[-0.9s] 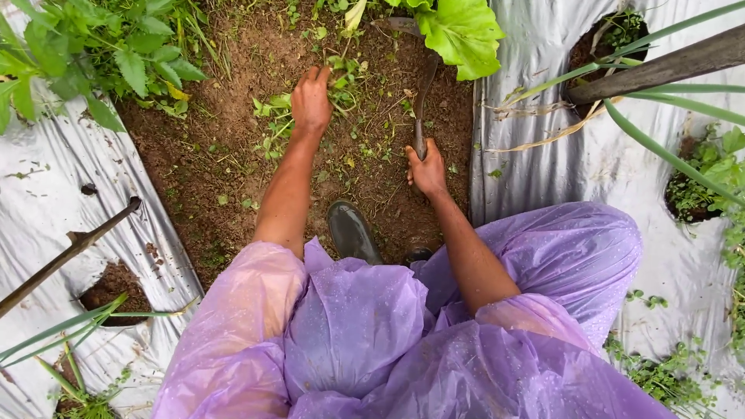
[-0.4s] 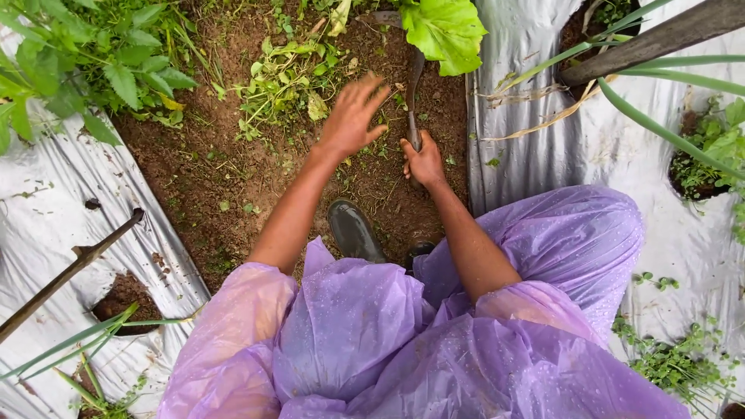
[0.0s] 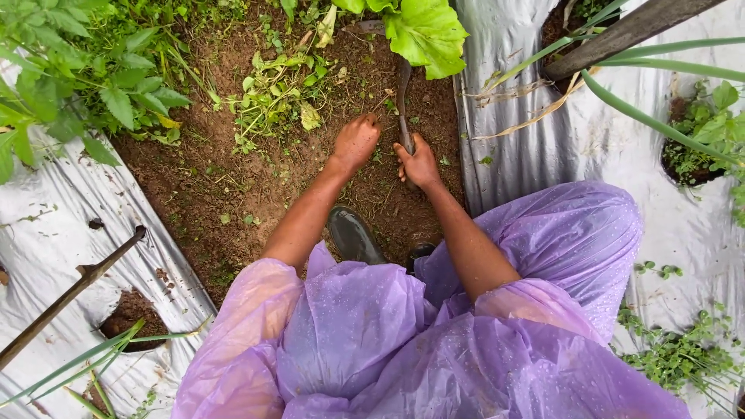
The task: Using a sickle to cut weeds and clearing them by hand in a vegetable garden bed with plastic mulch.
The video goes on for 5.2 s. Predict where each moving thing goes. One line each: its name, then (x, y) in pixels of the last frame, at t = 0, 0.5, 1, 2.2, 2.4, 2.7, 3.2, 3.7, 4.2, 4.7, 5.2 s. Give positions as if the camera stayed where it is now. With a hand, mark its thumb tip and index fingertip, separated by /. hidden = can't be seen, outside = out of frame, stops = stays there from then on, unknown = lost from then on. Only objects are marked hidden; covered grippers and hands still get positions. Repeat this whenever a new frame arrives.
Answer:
left hand: (372, 131)/(377, 133) (376, 126)/(377, 127) (367, 113)/(370, 116) (370, 142)/(371, 140) (375, 149)/(378, 143) (375, 152)/(378, 150) (347, 126)/(357, 127) (361, 167)/(361, 156) (343, 140)/(350, 138) (340, 164)/(344, 159) (341, 135)/(345, 131)

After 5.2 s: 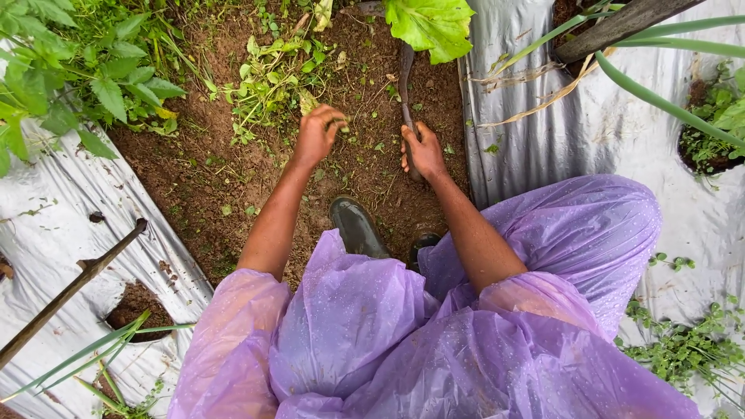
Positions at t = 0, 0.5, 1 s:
left hand: (341, 124)/(345, 121) (347, 142)/(353, 138) (325, 93)/(275, 40)
right hand: (403, 125)/(402, 134) (404, 126)/(402, 135) (390, 140)/(397, 140)

